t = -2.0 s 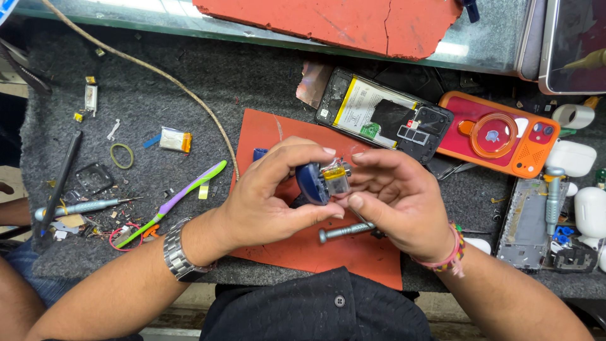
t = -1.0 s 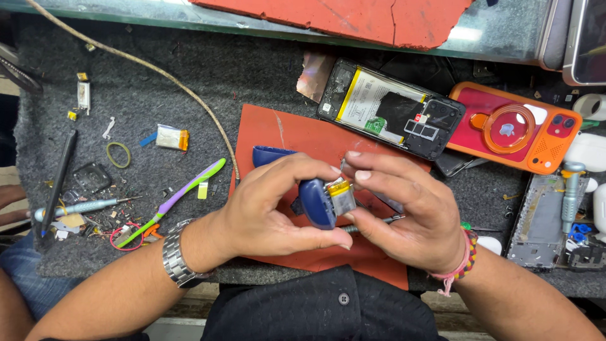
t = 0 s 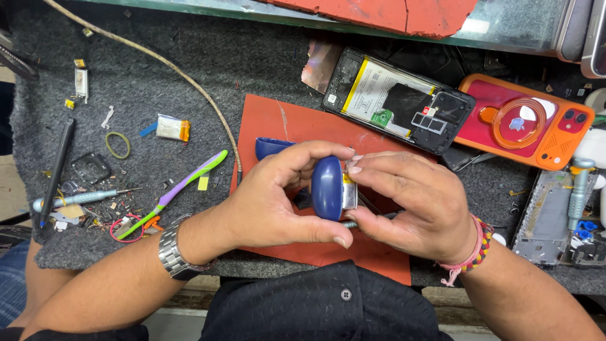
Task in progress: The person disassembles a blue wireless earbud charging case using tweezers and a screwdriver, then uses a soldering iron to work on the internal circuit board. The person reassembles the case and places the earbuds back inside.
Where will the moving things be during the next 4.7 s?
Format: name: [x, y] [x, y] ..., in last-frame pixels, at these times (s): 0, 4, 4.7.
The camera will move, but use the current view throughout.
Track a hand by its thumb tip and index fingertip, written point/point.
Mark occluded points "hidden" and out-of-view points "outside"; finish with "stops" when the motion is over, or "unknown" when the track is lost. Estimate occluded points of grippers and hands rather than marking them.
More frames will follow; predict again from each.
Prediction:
metal tweezers: hidden [323, 164] [338, 178]
left hand: [341, 242]/[351, 157] outside [288, 175]/[275, 121]
right hand: [351, 212]/[354, 174] [333, 210]/[329, 188] [345, 208]/[348, 184]

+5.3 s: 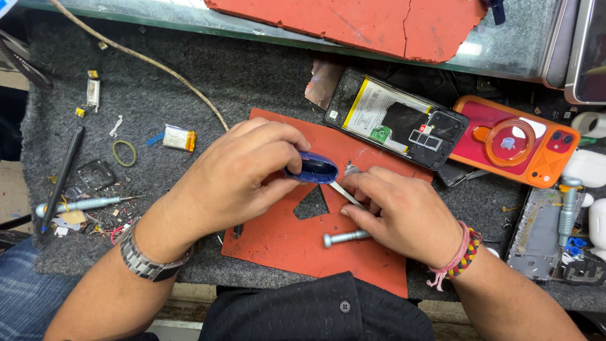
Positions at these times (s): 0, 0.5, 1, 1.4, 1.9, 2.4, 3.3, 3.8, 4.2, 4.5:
blue earbud case outer shell: [312, 168] [314, 169] [331, 191] [378, 154] outside outside stops
metal tweezers: [350, 197] [350, 197] [350, 196] [349, 195] [349, 195] [349, 195] [359, 166] stops
left hand: [300, 187]/[293, 170] [311, 185]/[298, 146] [319, 211]/[325, 176] [320, 197]/[317, 169] [318, 186]/[316, 174] [220, 78]/[212, 69] unknown
right hand: [347, 214]/[345, 186] [348, 214]/[344, 187] [339, 211]/[341, 166] [377, 168]/[396, 136] [531, 11]/outside [400, 159]/[405, 151] [370, 193]/[372, 171] [370, 196]/[370, 172] [371, 200]/[370, 174] [372, 201]/[370, 174]

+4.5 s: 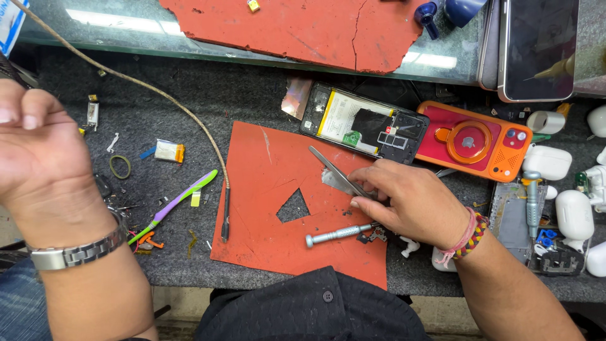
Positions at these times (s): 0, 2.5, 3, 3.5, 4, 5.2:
blue earbud case lid with battery and circuit board assembly: hidden outside outside [31, 215] [228, 162] [334, 191]
metal tweezers: [340, 174] [327, 182] [327, 182] [327, 182] hidden hidden
left hand: outside outside/[9, 162] outside/[25, 152] [60, 196]/[91, 198] [237, 218]/[251, 195] [330, 248]/[347, 169]
right hand: [356, 206]/[354, 180] [374, 159]/[371, 134] [105, 201]/[51, 143] [83, 212]/[41, 199] [268, 160]/[251, 136] [357, 183]/[352, 175]

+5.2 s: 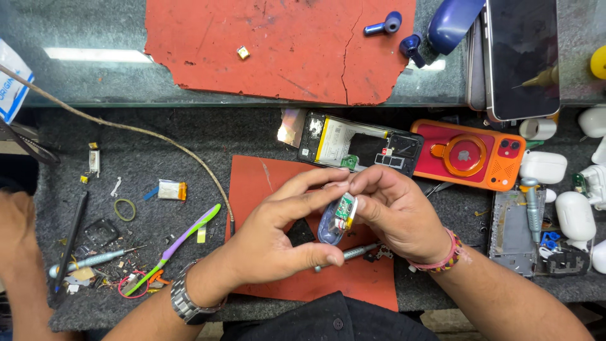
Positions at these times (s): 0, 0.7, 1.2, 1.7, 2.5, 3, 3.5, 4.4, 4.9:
blue earbud case lid with battery and circuit board assembly: [337, 218] [333, 209] [336, 213] [334, 213] [300, 187] [301, 185] [304, 190] [313, 188] [324, 185]
left hand: [338, 270]/[348, 189] [344, 251]/[341, 178] [343, 259]/[342, 185] [344, 251]/[340, 184] [320, 211]/[295, 169] [318, 209]/[299, 163] [323, 213]/[307, 162] [323, 206]/[321, 160] [331, 208]/[326, 163]
right hand: [359, 200]/[352, 192] [355, 221]/[347, 186] [356, 226]/[353, 193] [355, 229]/[348, 192] [350, 213]/[354, 195] [353, 208]/[362, 189] stops

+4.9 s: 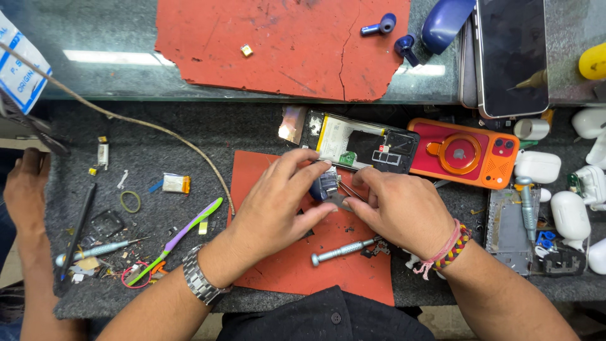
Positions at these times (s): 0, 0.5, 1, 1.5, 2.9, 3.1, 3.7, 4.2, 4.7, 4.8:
blue earbud case lid with battery and circuit board assembly: [324, 183] [324, 175] [324, 175] [324, 175] [324, 175] [324, 175] [322, 183] [317, 203] [324, 209] [323, 210]
black corded soldering iron: hidden hidden hidden hidden [356, 237] [395, 218] [438, 207] [439, 247] stops
left hand: [330, 206]/[325, 161] outside outside/[17, 85] outside/[6, 109] [296, 309]/[302, 314] [364, 302]/[364, 303] [331, 194]/[317, 161] [344, 220]/[323, 186] [338, 223]/[334, 190] [338, 224]/[333, 190]
right hand: [351, 205]/[359, 188] [349, 197]/[356, 178] [350, 189]/[357, 174] [350, 188]/[356, 172] [337, 258]/[359, 247] [361, 226]/[390, 216] [464, 261]/[434, 186] [405, 244]/[434, 237] [402, 238]/[422, 229] [403, 236]/[423, 227]

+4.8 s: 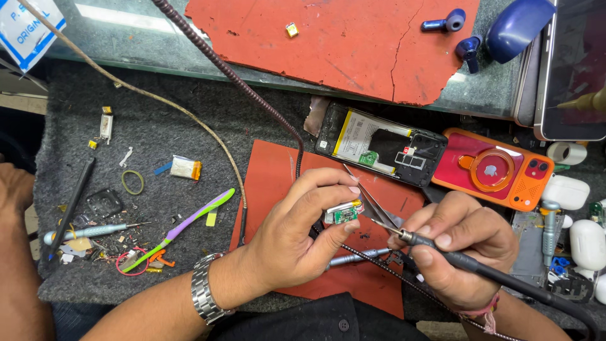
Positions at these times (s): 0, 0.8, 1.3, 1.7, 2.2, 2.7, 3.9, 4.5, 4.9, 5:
blue earbud case lid with battery and circuit board assembly: [341, 212] [343, 217] [341, 218] [340, 216] [340, 215] [339, 216] [336, 216] [343, 222] [349, 226] [348, 225]
black corded soldering iron: [459, 260] [449, 258] [446, 256] [444, 260] [414, 275] [410, 274] [409, 275] [427, 264] [413, 265] [409, 263]
left hand: [353, 228]/[354, 193] [354, 232]/[356, 199] [353, 234]/[355, 202] [354, 233]/[354, 200] [356, 230]/[352, 198] [354, 231]/[352, 198] [351, 229]/[348, 196] [350, 233]/[355, 203] stops
right hand: [419, 248]/[441, 241] [408, 248]/[429, 242] [406, 247]/[427, 239] [405, 251]/[429, 245] [381, 265]/[400, 274] [377, 262]/[395, 273] [378, 261]/[398, 272] [375, 232]/[404, 237] [362, 228]/[388, 237] [362, 226]/[387, 237]

